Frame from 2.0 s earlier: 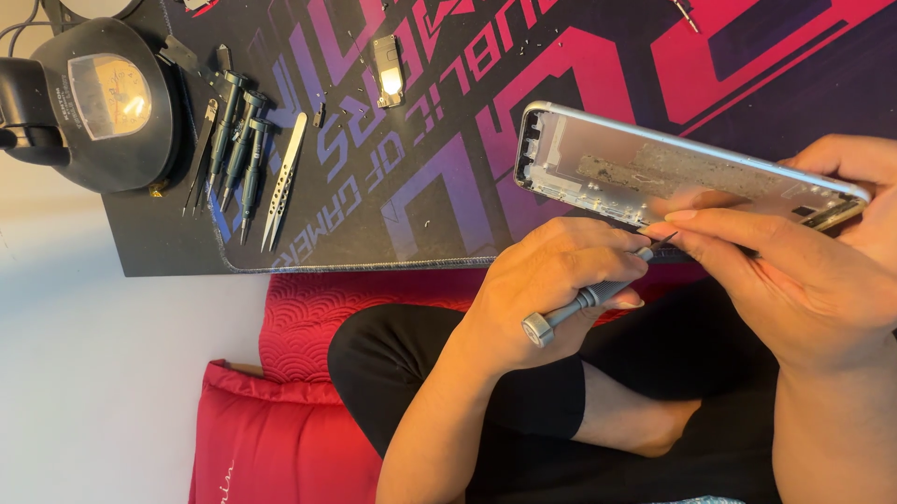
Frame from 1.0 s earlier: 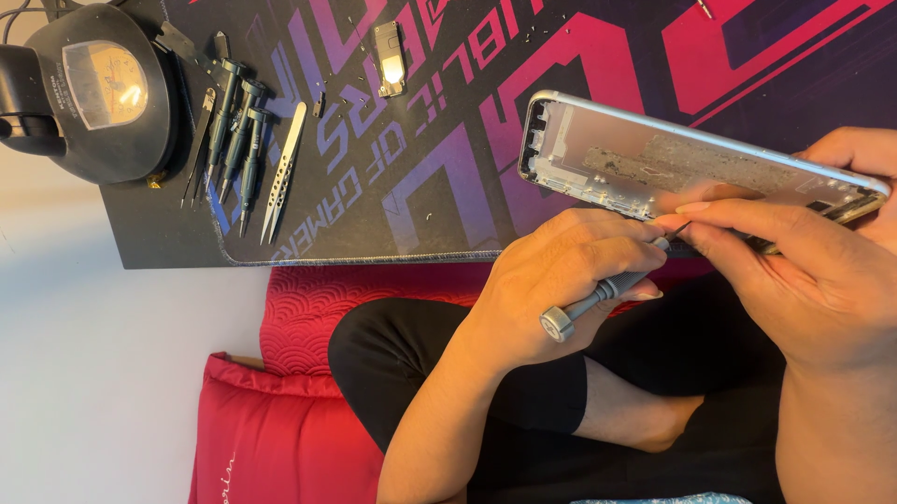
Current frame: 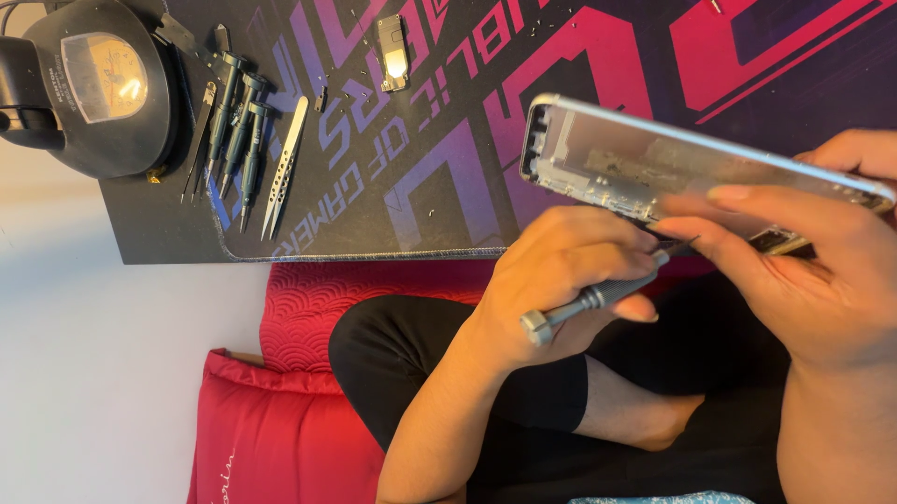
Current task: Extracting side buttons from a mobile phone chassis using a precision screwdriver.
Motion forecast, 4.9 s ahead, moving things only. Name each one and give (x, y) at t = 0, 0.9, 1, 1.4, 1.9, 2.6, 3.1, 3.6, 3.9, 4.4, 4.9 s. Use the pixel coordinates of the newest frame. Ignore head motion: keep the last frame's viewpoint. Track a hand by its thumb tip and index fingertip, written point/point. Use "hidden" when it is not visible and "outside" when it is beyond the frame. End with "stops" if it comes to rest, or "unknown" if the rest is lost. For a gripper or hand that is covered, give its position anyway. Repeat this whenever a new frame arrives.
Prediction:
silver phone chassis: (705, 175) (653, 210) (653, 210) (653, 210) (649, 207) (659, 201) (657, 187) (656, 181) (660, 183) (677, 174) (733, 188)
grey precision screwdriver: (594, 297) (602, 267) (607, 261) (608, 252) (665, 260) (711, 209) (692, 210) (685, 208) (691, 220) (711, 209) outside
left hand: (642, 313)/(642, 265) (641, 258)/(602, 288) (645, 251)/(607, 289) (640, 235)/(611, 272) (698, 283)/(721, 288) (744, 235)/(770, 189) (720, 209)/(735, 182) (708, 204)/(751, 190) (699, 198)/(744, 195) (703, 191)/(732, 177) outside
right hand: (668, 220)/(733, 179) (709, 220)/(739, 201) (706, 219)/(740, 202) (707, 219)/(738, 203) (711, 213)/(735, 202) (713, 187)/(700, 207) (715, 201)/(724, 175) (720, 190)/(748, 165) (731, 184)/(743, 164) (728, 183)/(748, 159) (839, 195)/(837, 171)

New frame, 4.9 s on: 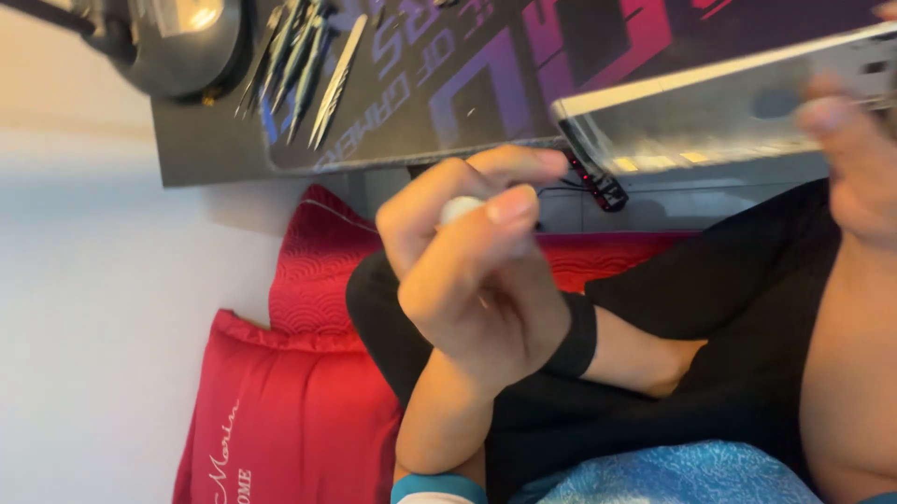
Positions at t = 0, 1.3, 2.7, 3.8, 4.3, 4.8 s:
silver phone chassis: (729, 109) (701, 266) (792, 37) (815, 33) (794, 25) (782, 25)
grey precision screwdriver: (465, 214) (635, 269) outside (652, 55) (656, 60) (659, 64)
black flex cable: hidden outside hidden (743, 1) (715, 7) (712, 9)
left hand: (499, 201)/(535, 184) (668, 269)/(622, 288) outside (697, 49)/(686, 36) (623, 72)/(678, 50) (641, 55)/(671, 40)
right hand: (819, 101)/(816, 84) (724, 198)/(738, 156) (712, 127)/outside (753, 149)/outside (730, 73)/(757, 29) (713, 94)/(723, 39)

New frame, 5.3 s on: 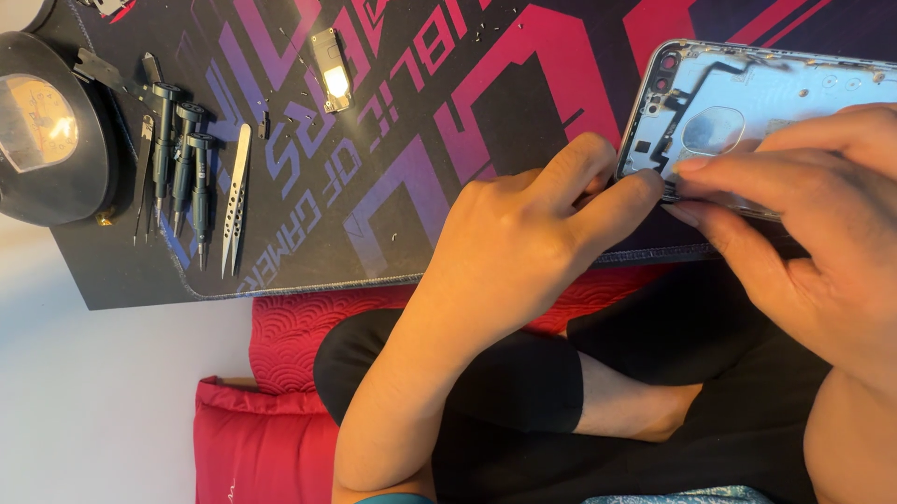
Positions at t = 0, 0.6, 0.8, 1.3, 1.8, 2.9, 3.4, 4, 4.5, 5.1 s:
silver phone chassis: (764, 123) (764, 123) (764, 123) (761, 122) (767, 122) (755, 127) (757, 129) (761, 133) (767, 153) (729, 140)
grey precision screwdriver: (614, 214) (613, 231) (612, 235) (611, 231) (607, 223) (613, 241) (616, 238) (615, 243) (474, 316) (404, 293)
black flex cable: (677, 115) (678, 119) (679, 119) (678, 117) (677, 117) (662, 121) (653, 129) (657, 130) (665, 149) (677, 151)
left hand: (586, 187)/(632, 184) (621, 188)/(633, 176) (610, 186)/(641, 179) (616, 190)/(626, 171) (570, 200)/(636, 170) (567, 196)/(631, 193) (580, 203)/(629, 191) (596, 210)/(645, 189) (493, 251)/(523, 244) (434, 267)/(421, 239)
right hand: (684, 197)/(695, 151) (673, 178)/(683, 149) (670, 185)/(691, 150) (673, 183)/(681, 163) (675, 181)/(689, 162) (681, 194)/(706, 157) (688, 193)/(739, 161) (701, 191)/(686, 165) (703, 180)/(685, 198) (700, 217)/(673, 192)

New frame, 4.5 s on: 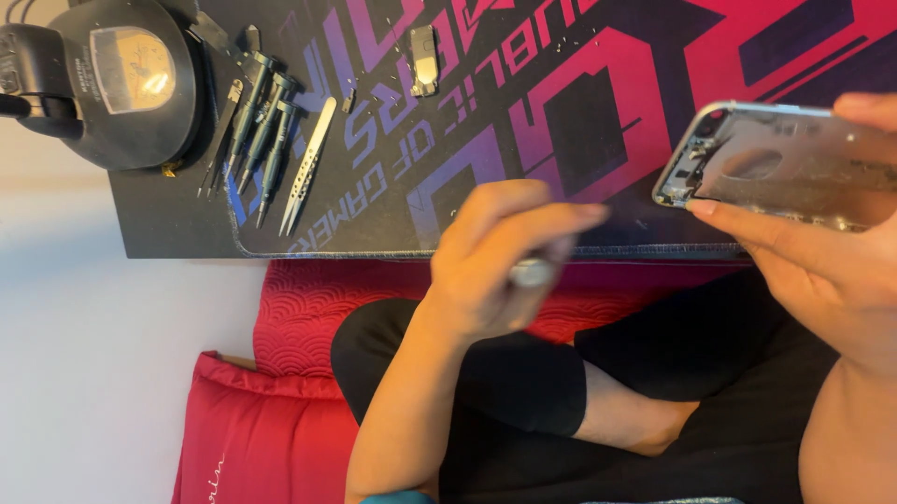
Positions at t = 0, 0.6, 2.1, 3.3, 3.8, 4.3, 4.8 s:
silver phone chassis: (785, 168) (750, 161) (748, 152) (759, 144) (759, 143) (757, 144) (747, 218)
grey precision screwdriver: (530, 272) (461, 253) (531, 148) (630, 298) (628, 295) (611, 302) (623, 247)
black flex cable: (697, 160) (703, 167) (674, 150) (668, 144) (667, 144) (666, 146) (671, 219)
left hand: (552, 218)/(585, 209) (494, 231)/(482, 207) (577, 137)/(569, 97) (648, 284)/(677, 269) (655, 282)/(676, 265) (654, 305)/(661, 267) (652, 274)/(645, 238)
right hand: (726, 191)/(712, 200) (717, 227)/(696, 202) (718, 210)/(699, 195) (696, 192)/(680, 185) (692, 194)/(678, 183) (681, 204)/(679, 189) (742, 231)/(684, 224)

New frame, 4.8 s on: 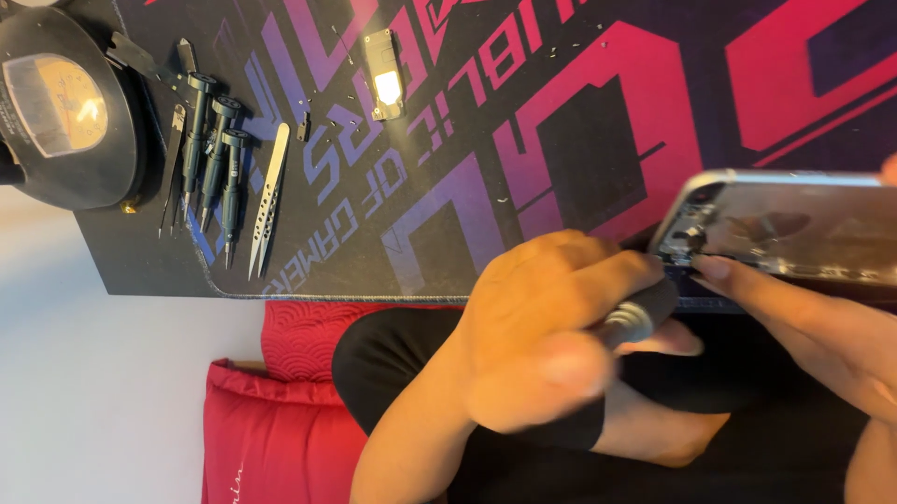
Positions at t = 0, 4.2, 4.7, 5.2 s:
silver phone chassis: (792, 231) hidden hidden (819, 155)
black flex cable: (697, 228) hidden hidden (725, 200)
left hand: (670, 361)/(663, 303) (741, 289)/(712, 261) (725, 310)/(685, 288) (640, 331)/(579, 313)

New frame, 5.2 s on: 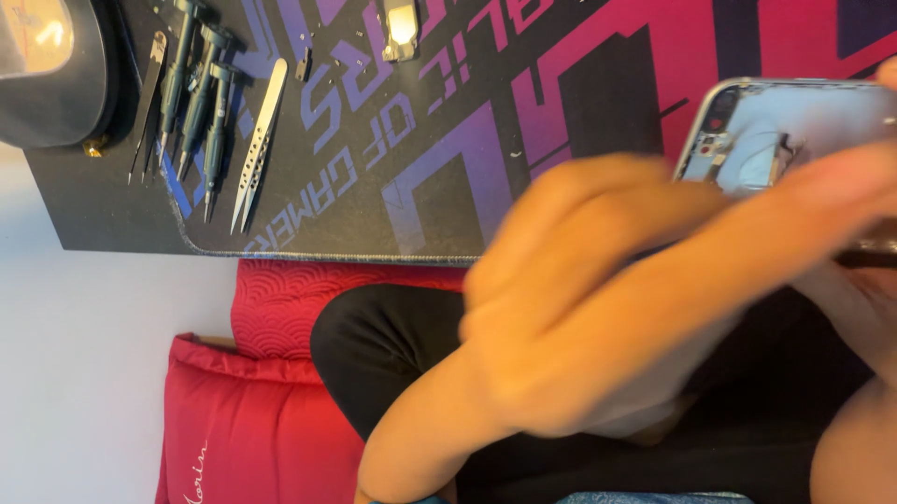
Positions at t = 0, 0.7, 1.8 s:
grey precision screwdriver: hidden (477, 127) (538, 65)
black flex cable: (718, 161) (719, 124) (719, 124)
left hand: (649, 253)/(595, 220) (550, 94)/(522, 46) (591, 59)/(578, 2)
right hand: (793, 259)/(818, 201) (733, 228)/(741, 248) (718, 231)/(790, 206)

